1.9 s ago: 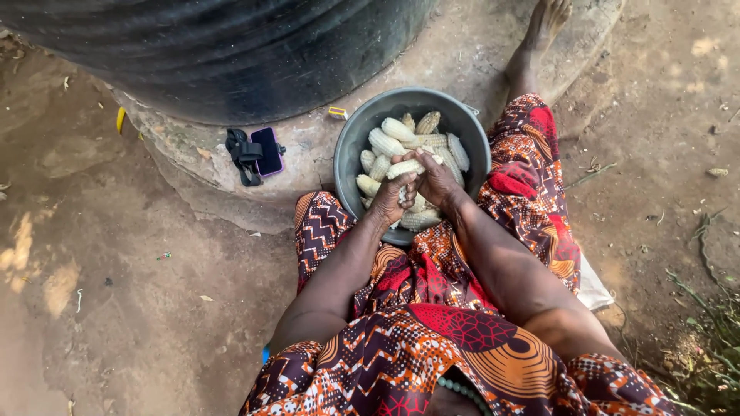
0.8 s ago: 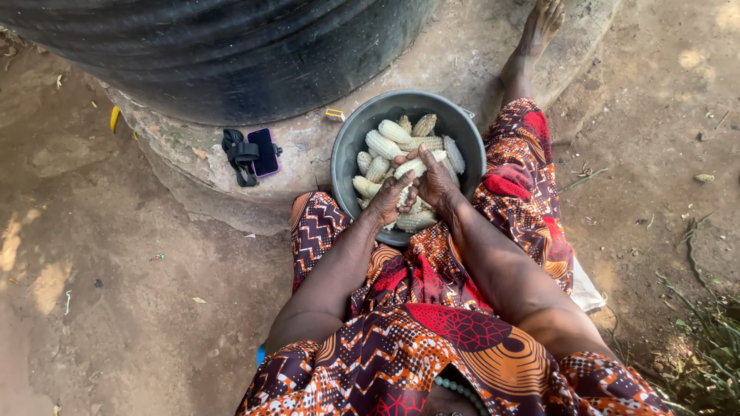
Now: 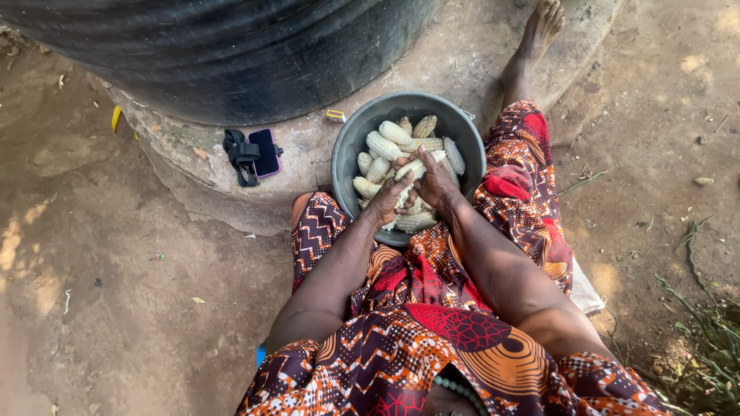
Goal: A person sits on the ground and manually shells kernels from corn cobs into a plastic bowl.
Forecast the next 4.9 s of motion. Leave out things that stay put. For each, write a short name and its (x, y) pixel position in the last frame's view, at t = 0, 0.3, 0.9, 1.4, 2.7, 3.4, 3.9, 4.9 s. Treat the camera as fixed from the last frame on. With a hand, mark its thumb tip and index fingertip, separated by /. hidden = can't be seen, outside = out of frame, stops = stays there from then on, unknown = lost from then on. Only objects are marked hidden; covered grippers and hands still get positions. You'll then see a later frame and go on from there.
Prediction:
left hand: (412, 171)/(414, 190) (417, 190)/(412, 198) (416, 186)/(415, 195) (404, 172)/(415, 194) (404, 172)/(412, 186) (373, 165)/(384, 170) stops
right hand: (421, 146)/(412, 159) (420, 146)/(412, 159) (420, 151)/(413, 163) (428, 148)/(417, 159) (435, 144)/(418, 154) (412, 157)/(403, 160) stops

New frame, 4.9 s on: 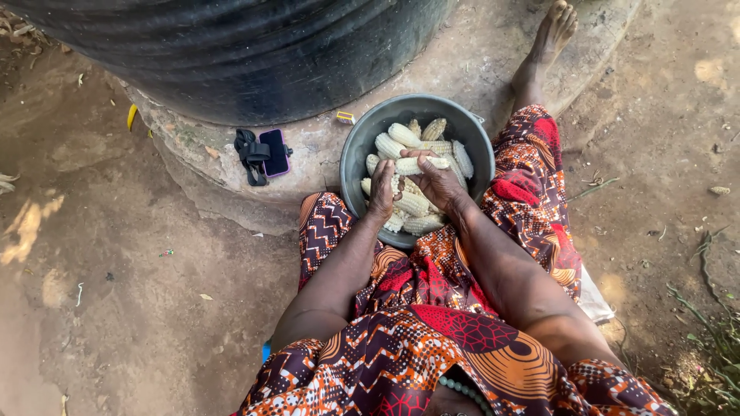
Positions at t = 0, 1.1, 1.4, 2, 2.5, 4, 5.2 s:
left hand: (389, 161)/(397, 165) (388, 168)/(395, 165) (396, 163)/(402, 173) (404, 167)/(410, 177) (401, 166)/(414, 182) (404, 173)/(411, 179) (408, 173)/(411, 179)

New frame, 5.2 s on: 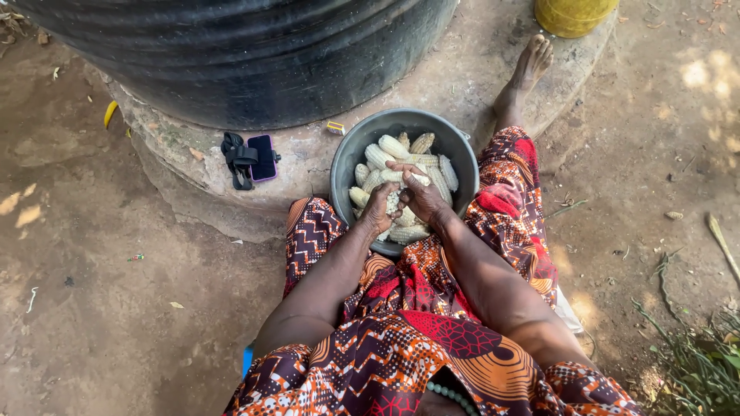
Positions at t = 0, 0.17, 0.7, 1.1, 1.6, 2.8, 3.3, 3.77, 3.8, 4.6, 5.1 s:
left hand: (397, 182)/(399, 188) (397, 188)/(401, 190) (399, 190)/(401, 191) (400, 185)/(402, 190) (399, 179)/(402, 190) (407, 189)/(402, 196) (404, 186)/(406, 196) (407, 194)/(405, 202) (407, 195)/(405, 203) (505, 248)/(498, 254) (400, 186)/(403, 198)
right hand: (407, 168)/(395, 164) (406, 167)/(395, 164) (408, 167)/(395, 164) (405, 167)/(393, 163) (412, 165)/(395, 162) (410, 165)/(391, 164) (415, 160)/(388, 179) (416, 167)/(392, 175) (416, 167)/(393, 175) (425, 160)/(400, 168) (432, 156)/(404, 156)

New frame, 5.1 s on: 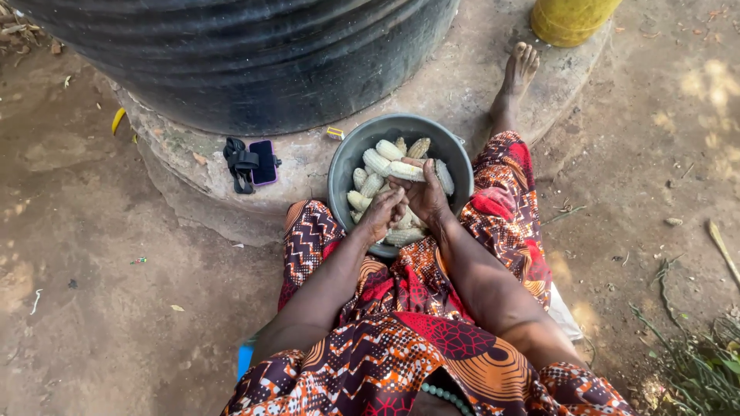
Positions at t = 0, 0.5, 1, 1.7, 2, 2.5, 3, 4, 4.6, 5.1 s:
white corn cob: (407, 172) (398, 178) (400, 183) (397, 188) (404, 187) (404, 189) (412, 187) (412, 193) (405, 188) (400, 187)
left hand: (402, 188)/(405, 201) (398, 186)/(406, 193) (400, 194)/(412, 195) (408, 197)/(408, 205) (399, 184)/(405, 198) (409, 201)/(407, 208) (401, 184)/(411, 202) (411, 209)/(405, 214) (402, 191)/(409, 200) (403, 190)/(403, 202)
right hand: (433, 160)/(406, 160) (406, 172)/(391, 164) (409, 171)/(393, 166) (407, 176)/(390, 175) (417, 170)/(398, 171) (417, 174)/(406, 172) (422, 169)/(412, 163) (419, 174)/(410, 162) (418, 172)/(408, 160) (411, 169)/(402, 164)

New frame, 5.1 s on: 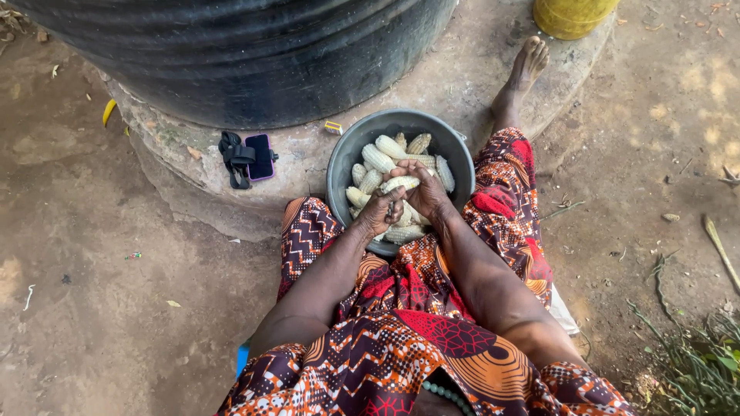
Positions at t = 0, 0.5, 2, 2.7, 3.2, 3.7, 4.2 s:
right hand: (411, 166)/(401, 161) (411, 167)/(403, 162) (402, 166)/(394, 163) (405, 165)/(390, 166) (400, 168)/(391, 169) (402, 165)/(393, 166) (402, 165)/(388, 169)

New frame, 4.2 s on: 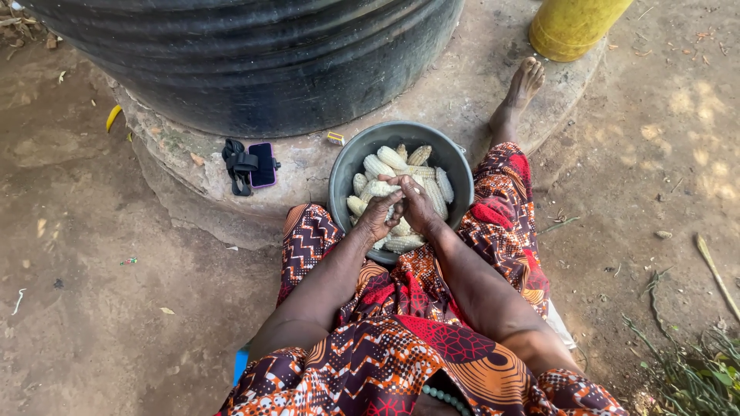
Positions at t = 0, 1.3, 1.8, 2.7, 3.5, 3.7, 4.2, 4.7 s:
white corn cob: (390, 190) (401, 190) (401, 191) (408, 195) (401, 192) stops
left hand: (401, 191)/(399, 202) (398, 196)/(406, 201) (406, 197)/(403, 208) (409, 207)/(403, 213) (404, 204)/(400, 209) (396, 192)/(400, 201) (401, 204)/(399, 210) (401, 202)/(397, 209)
right hand: (403, 173)/(389, 177) (414, 176)/(408, 170) (416, 170)/(407, 174) (409, 176)/(406, 178) (401, 177)/(395, 175) stops

